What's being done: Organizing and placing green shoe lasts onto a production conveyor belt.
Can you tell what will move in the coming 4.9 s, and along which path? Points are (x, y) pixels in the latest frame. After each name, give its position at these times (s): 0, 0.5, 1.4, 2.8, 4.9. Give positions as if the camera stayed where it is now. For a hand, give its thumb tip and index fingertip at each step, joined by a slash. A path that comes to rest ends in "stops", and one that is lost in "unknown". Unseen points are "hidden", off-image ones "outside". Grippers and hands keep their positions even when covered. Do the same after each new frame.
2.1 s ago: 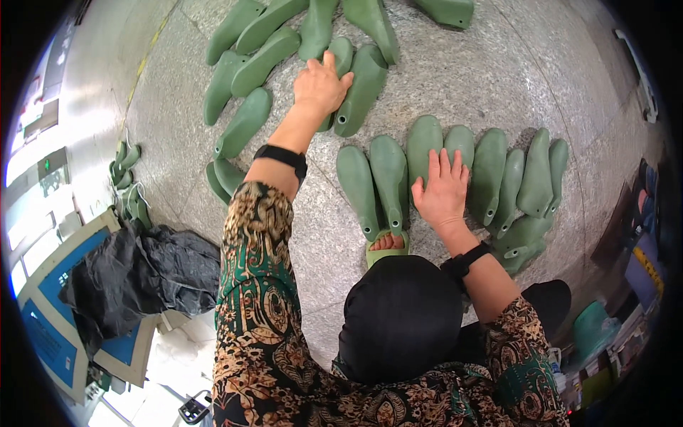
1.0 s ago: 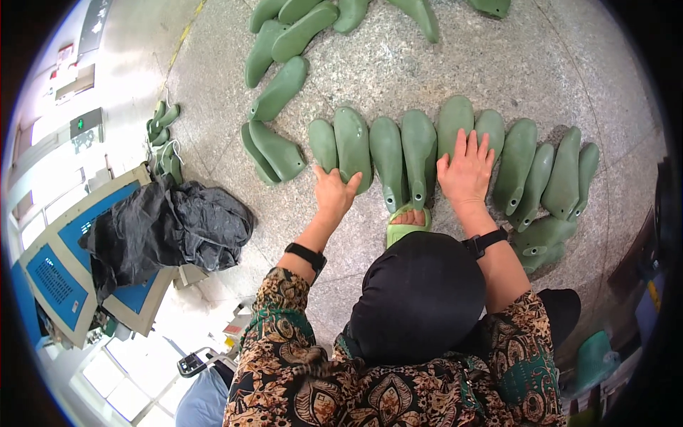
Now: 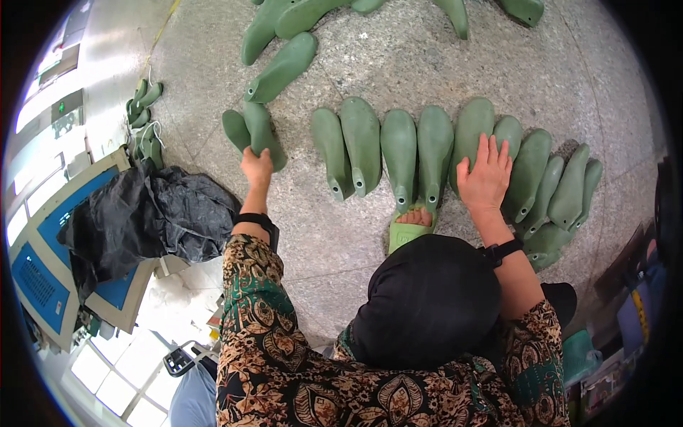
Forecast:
green shoe last: (263, 135) (241, 78) (288, 182) hidden (322, 209)
green shoe last: (283, 67) (283, 67) (314, 179) hidden (340, 188)
green shoe last: (236, 130) (236, 130) (236, 130) (552, 72) (558, 99)
left hand: (267, 148)/(250, 144) (252, 84)/(247, 82) (308, 201)/(294, 205) (526, 98)/(525, 65) outside
right hand: (470, 159)/(487, 134) (470, 162)/(487, 135) (470, 159)/(486, 134) (460, 164)/(480, 140) (456, 161)/(476, 138)

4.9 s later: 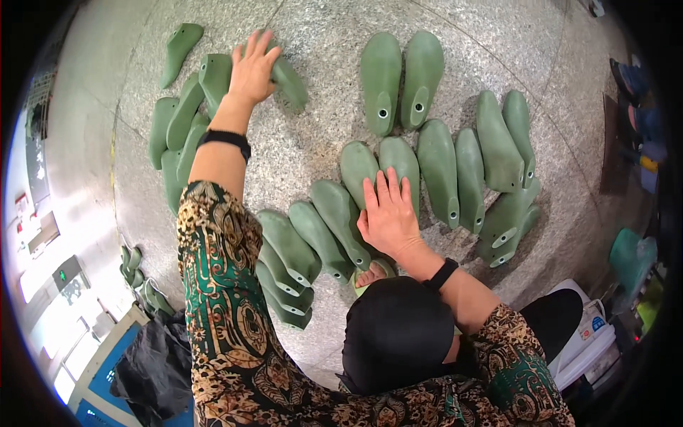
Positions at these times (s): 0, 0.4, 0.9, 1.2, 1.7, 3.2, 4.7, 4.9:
green shoe last: (287, 81) (320, 79) (296, 74) (277, 100) stops
green shoe last: (216, 80) (216, 80) (216, 80) (211, 71) (239, 38) (312, 109) stops
green shoe last: (192, 149) (192, 149) (192, 149) (192, 149) hidden (206, 185) (179, 244) (179, 244)
green shoe last: (172, 181) (172, 181) (172, 181) (172, 181) (172, 181) (172, 181) (182, 160) (206, 186)
left hand: (262, 69)/(271, 43) (323, 72)/(308, 77) (302, 104)/(283, 83) (237, 75)/(206, 76) (246, 55)/(224, 51) (243, 171)/(205, 161) (182, 185)/(167, 174) (190, 198)/(189, 174)
right hand: (366, 213)/(370, 181) (371, 211)/(375, 178) (370, 212)/(373, 180) (373, 214)/(376, 181) (370, 213)/(373, 181) (379, 210)/(380, 177) (382, 208)/(382, 177) (387, 206)/(387, 175)

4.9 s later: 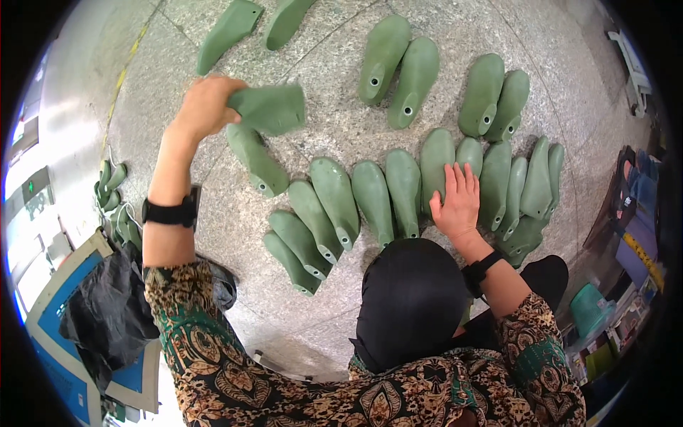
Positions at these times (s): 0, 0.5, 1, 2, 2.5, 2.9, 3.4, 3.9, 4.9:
green shoe last: (257, 161) (257, 161) (281, 127) (279, 117) (362, 213) (388, 335) hidden hidden hidden
green shoe last: (268, 109) (287, 119) (289, 114) (285, 113) (342, 161) (350, 311) outside hidden (587, 376)
pair of green shoe lasts: (450, 162) (450, 162) (450, 162) (446, 163) (445, 173) (485, 291) (579, 381) hidden (568, 411)
left hand: (236, 117)/(246, 89) (286, 112)/(260, 91) (291, 127)/(266, 135) (271, 120)/(241, 131) (302, 154)/(279, 170) (305, 298)/(281, 296) outside unknown
right hand: (440, 194)/(452, 167) (438, 193)/(449, 167) (434, 192)/(445, 166) (427, 207)/(443, 200) (433, 213)/(446, 204) (479, 312)/(484, 303) (562, 404)/(555, 391) unknown

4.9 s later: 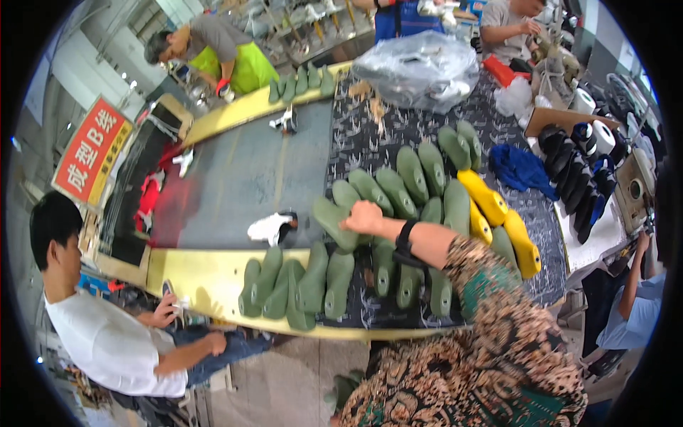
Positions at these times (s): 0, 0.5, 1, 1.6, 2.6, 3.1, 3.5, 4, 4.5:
green shoe last: (344, 391) (328, 383) (337, 381) (325, 377) (365, 418) (357, 400) (357, 403) (360, 407) (361, 407)
pair of green shoe lasts: (341, 215) (337, 195) (355, 198) stops
green shoe last: (298, 299) (298, 299) (298, 299) (298, 299) (317, 304) (307, 305) (301, 299) (298, 294) (303, 290)
left hand: (298, 387)/(293, 389) (211, 325)/(211, 321) (245, 351)/(246, 346) (329, 398)/(328, 399) (368, 425)/outside (356, 409)/(363, 418) (354, 410)/(361, 420) (360, 413)/(367, 423) (359, 414)/(367, 419)
right hand: (342, 227)/(356, 220) (337, 214)/(347, 200) (433, 164)/(434, 149) (500, 167)/(513, 154) (321, 301)/(313, 298) (316, 310)/(291, 298) (312, 301)/(281, 296) (312, 290)/(270, 268) (299, 286)/(261, 260)

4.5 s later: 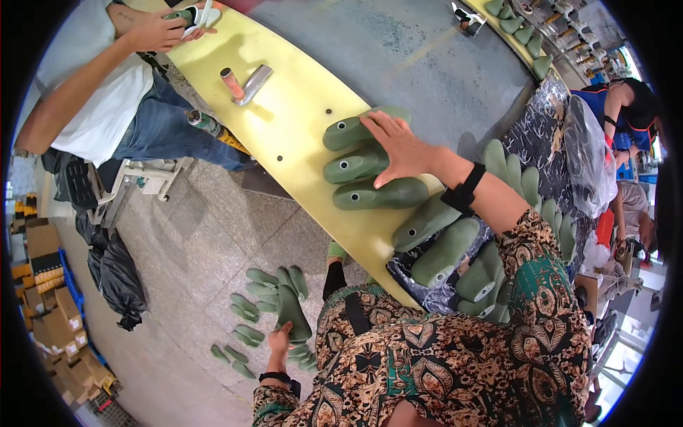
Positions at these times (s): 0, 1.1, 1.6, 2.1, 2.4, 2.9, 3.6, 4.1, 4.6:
green shoe last: (291, 314) (312, 285) (282, 306) (295, 296) (292, 303) (291, 297) (422, 235) (420, 230) (422, 227)
green shoe last: (380, 193) (358, 155) (318, 129) stops
pair of green shoe lasts: (357, 147) (347, 115) (293, 94) stops
pair of green shoe lasts: (435, 237) (435, 237) (435, 237) (395, 191) (358, 165) (343, 145) stops
blue cloth: (562, 289) (562, 289) (562, 289) (562, 289) (562, 289) (562, 289) (561, 292) (541, 279) (550, 317)
left hand: (288, 322)/(287, 328) (253, 179)/(248, 175) (275, 306)/(275, 312) (290, 302)/(284, 305) (288, 312)/(281, 316) (285, 319)/(267, 308) (408, 257)/(394, 241) (408, 250)/(392, 236) (408, 251)/(393, 235)
right hand: (379, 185)/(364, 119) (379, 163)/(350, 118) (462, 229)/(445, 184) (407, 220)/(388, 175) (375, 196)/(351, 150) (442, 233)/(449, 199) (550, 272)/(567, 267) (545, 274)/(549, 280) (556, 335)/(566, 326)

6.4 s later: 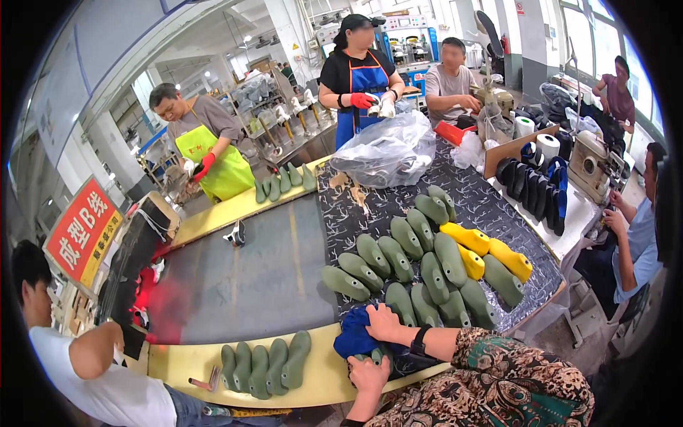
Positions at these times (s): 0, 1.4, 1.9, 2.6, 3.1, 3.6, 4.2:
green shoe last: (380, 355) (380, 337) stops
blue cloth: (357, 332) (312, 406) (328, 377) (341, 391) (314, 365) (459, 232) (494, 213)
left hand: (386, 359)/(369, 365) (335, 383)/(320, 370) (340, 361)/(332, 361) (329, 390)/(327, 385) (337, 357)/(332, 347) (384, 342)/(370, 326) (373, 364)/(354, 368)
right hand: (367, 328)/(371, 312) (343, 423)/(323, 403) (356, 364)/(352, 353) (354, 357)/(354, 351) (337, 382)/(313, 350) (471, 224)/(454, 212) (477, 235)/(484, 215)

